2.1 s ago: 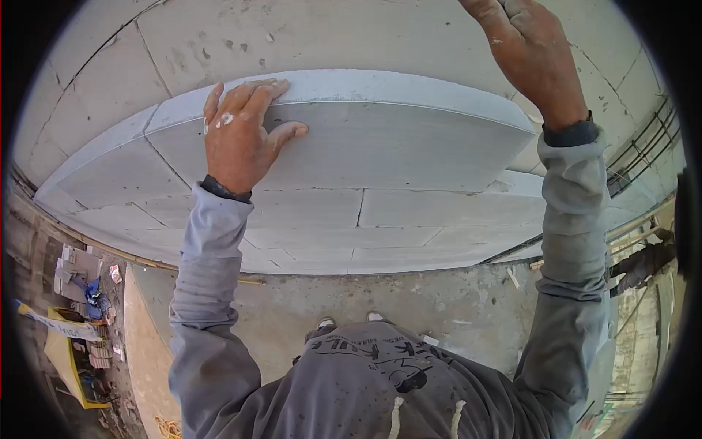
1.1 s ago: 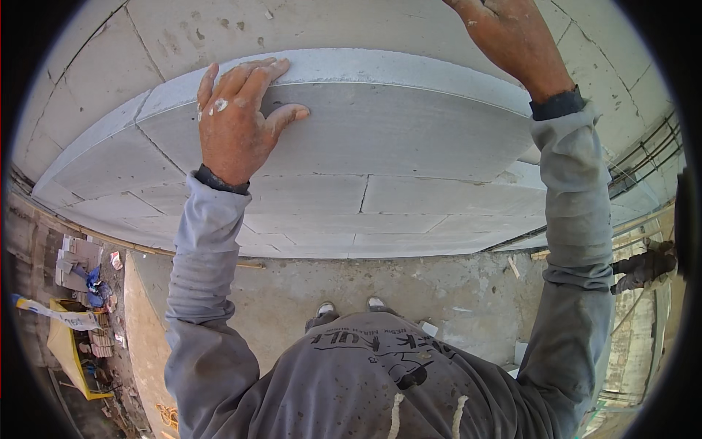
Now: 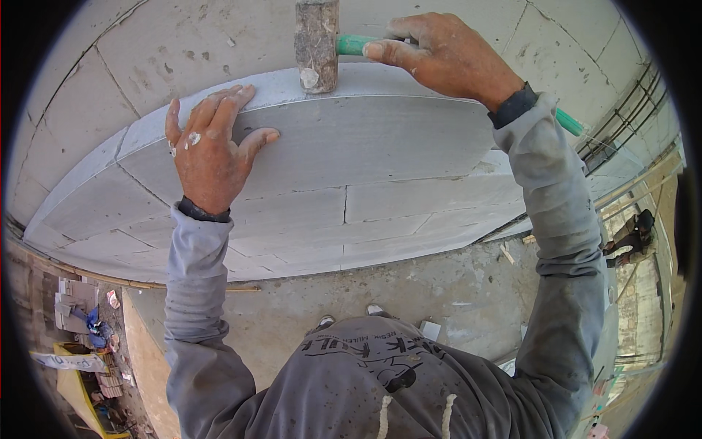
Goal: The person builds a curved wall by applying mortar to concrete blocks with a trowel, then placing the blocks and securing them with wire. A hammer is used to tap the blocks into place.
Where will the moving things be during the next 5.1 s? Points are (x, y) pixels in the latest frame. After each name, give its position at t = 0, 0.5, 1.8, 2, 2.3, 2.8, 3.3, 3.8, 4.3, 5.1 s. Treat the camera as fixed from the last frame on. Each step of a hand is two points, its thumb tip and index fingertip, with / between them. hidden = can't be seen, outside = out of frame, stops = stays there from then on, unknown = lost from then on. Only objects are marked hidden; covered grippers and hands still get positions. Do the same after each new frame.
hammer with green handle: (351, 46) (342, 46) (529, 174) (511, 157) (515, 170) (457, 307) (397, 420) (426, 370) (410, 309) hidden
left hand: (274, 134)/(250, 92) (278, 135)/(251, 91) (351, 121)/(334, 74) (348, 123)/(333, 77) (341, 121)/(330, 72) (332, 119)/(319, 72) (400, 209)/(400, 182) (290, 338)/(282, 333) (342, 397)/(334, 396) outside
right hand: (364, 56)/(392, 36) (373, 53)/(399, 57) (531, 174)/(516, 182) (511, 158)/(498, 172) (515, 172)/(504, 187) (451, 316)/(454, 323) (396, 432)/(397, 432) (417, 384)/(416, 386) (400, 322)/(398, 327) (292, 368)/(290, 359)

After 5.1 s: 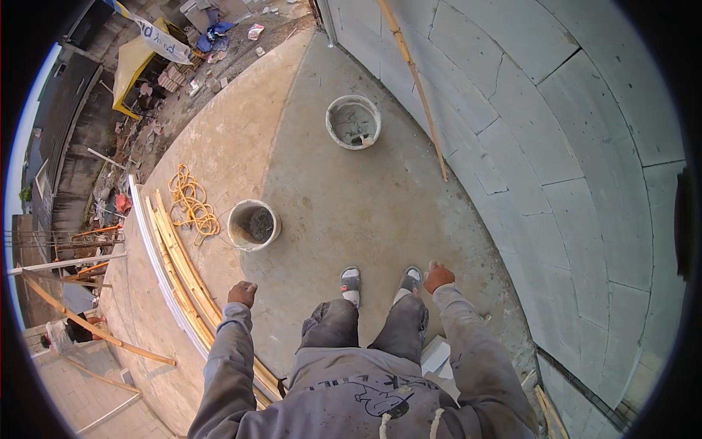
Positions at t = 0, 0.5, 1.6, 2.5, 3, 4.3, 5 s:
trowel with wooden handle: (359, 137) (359, 137) (369, 129) (376, 141) (357, 114) (500, 320) (626, 391)
left hand: (258, 285)/(253, 285) (325, 322)/(324, 329) (354, 242)/(356, 251) (335, 222)/(335, 231) (310, 227)/(309, 232) (385, 222)/(378, 221) (488, 269)/(479, 261)
right hand: (427, 277)/(433, 268) (363, 148)/(364, 142) (378, 135)/(380, 135) (384, 158)/(389, 158) (364, 133)/(370, 137) (480, 344)/(480, 340) (605, 408)/(608, 408)

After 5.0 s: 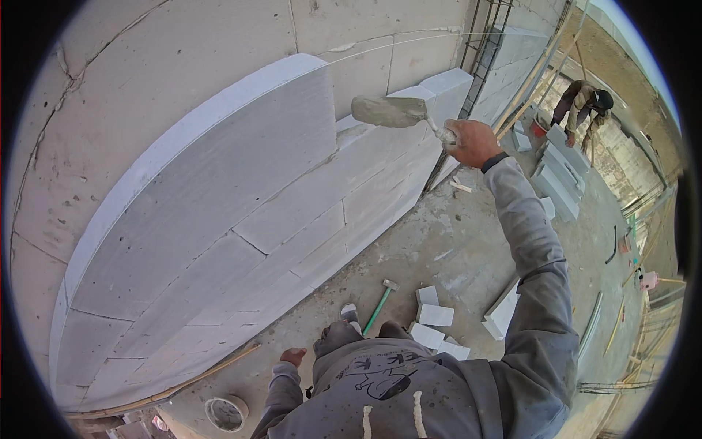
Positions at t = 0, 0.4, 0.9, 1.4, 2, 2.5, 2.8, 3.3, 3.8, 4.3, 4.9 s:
trowel with wooden handle: (415, 116) (379, 109) (409, 107) (451, 105) (477, 105) (468, 84) (453, 96) (490, 97) (473, 106) (482, 89) (413, 123)
left hand: (306, 348)/(304, 351) (329, 291)/(324, 294) (368, 269)/(361, 276) (383, 252)/(376, 259) (382, 253)/(374, 259) (372, 258)/(365, 264) (361, 266)/(355, 272) (346, 269)/(340, 274) (338, 283)/(334, 289) (356, 262)/(350, 269) (329, 284)/(325, 289)
right hand: (449, 146)/(449, 134) (423, 109)/(411, 101) (448, 109)/(435, 103) (484, 116)/(475, 108) (502, 123)/(496, 114) (487, 111)/(484, 104) (465, 128)/(463, 120) (482, 129)/(488, 122) (462, 129)/(467, 128) (487, 117)/(489, 108) (432, 161)/(429, 147)

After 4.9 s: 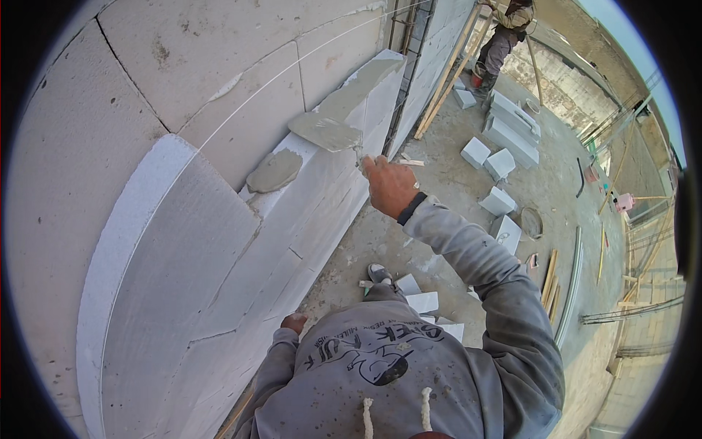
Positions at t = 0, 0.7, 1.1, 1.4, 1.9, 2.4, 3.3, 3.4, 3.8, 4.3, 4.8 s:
trowel with wooden handle: (343, 140) (333, 221) (325, 148) (368, 163) (292, 178) (373, 89) (437, 99) (433, 99) (395, 126) (364, 185) (306, 211)
left hand: (305, 316)/(303, 320) (298, 327)/(295, 331) (301, 333)/(295, 337) (319, 323)/(315, 329) (324, 317)/(318, 322) (324, 312)/(320, 317) (327, 320)/(324, 326) (327, 318)/(324, 324) (336, 333)/(333, 337) (345, 303)/(339, 310) (317, 364)/(315, 369)
right hand: (376, 181)/(369, 165) (381, 252)/(370, 237) (374, 178)/(364, 165) (410, 189)/(400, 177) (343, 184)/(330, 171) (403, 113)/(399, 106) (436, 129)/(439, 117) (420, 124)/(426, 116) (394, 166)/(401, 152) (373, 237)/(381, 216) (319, 282)/(324, 257)

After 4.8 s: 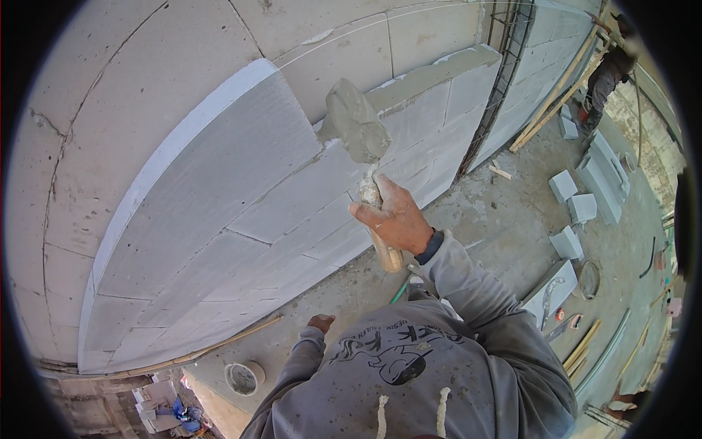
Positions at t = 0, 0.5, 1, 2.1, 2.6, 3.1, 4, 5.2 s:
trowel with wooden handle: (369, 148) (319, 150) (386, 159) (384, 178) (338, 144) (366, 136) (356, 168) (348, 154)
left hand: (334, 315)/(330, 320) (328, 312)/(327, 315) (331, 304)/(328, 306) (363, 280)/(358, 282) (358, 303)/(355, 307) (356, 292)/(352, 295) (373, 295)/(368, 297) (371, 296)/(364, 298)
right hand: (356, 209)/(372, 195) (287, 215)/(307, 197) (374, 204)/(375, 198) (404, 203)/(405, 203) (365, 167)/(367, 171) (398, 158)/(396, 156) (395, 178)/(385, 169) (378, 179)/(377, 176)

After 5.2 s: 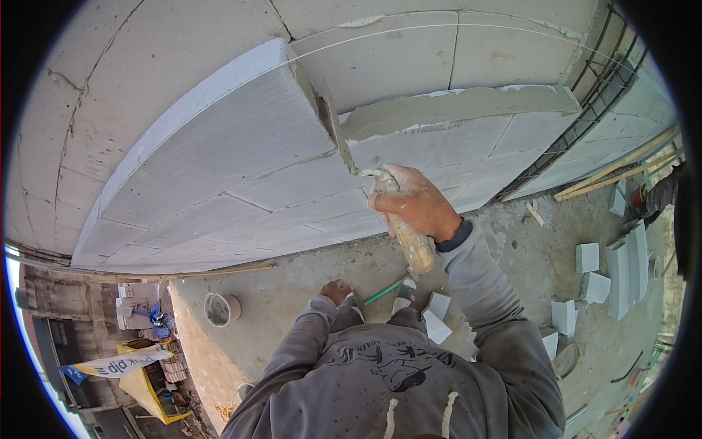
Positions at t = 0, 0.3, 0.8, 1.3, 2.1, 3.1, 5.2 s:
trowel with wooden handle: (351, 165) (360, 249) (301, 279) (217, 305) (217, 317) (221, 311) (190, 309)
left hand: (351, 288)/(346, 287) (339, 298)/(336, 297) (284, 331)/(287, 331) (295, 398)/(304, 399) (236, 356)/(244, 356) (242, 354)/(251, 354) (222, 348)/(230, 350)
right hand: (372, 205)/(376, 197) (383, 279)/(389, 261) (315, 294)/(316, 278) (219, 310)/(226, 302) (221, 315)/(220, 309) (222, 309)/(225, 306) (193, 308)/(198, 310)

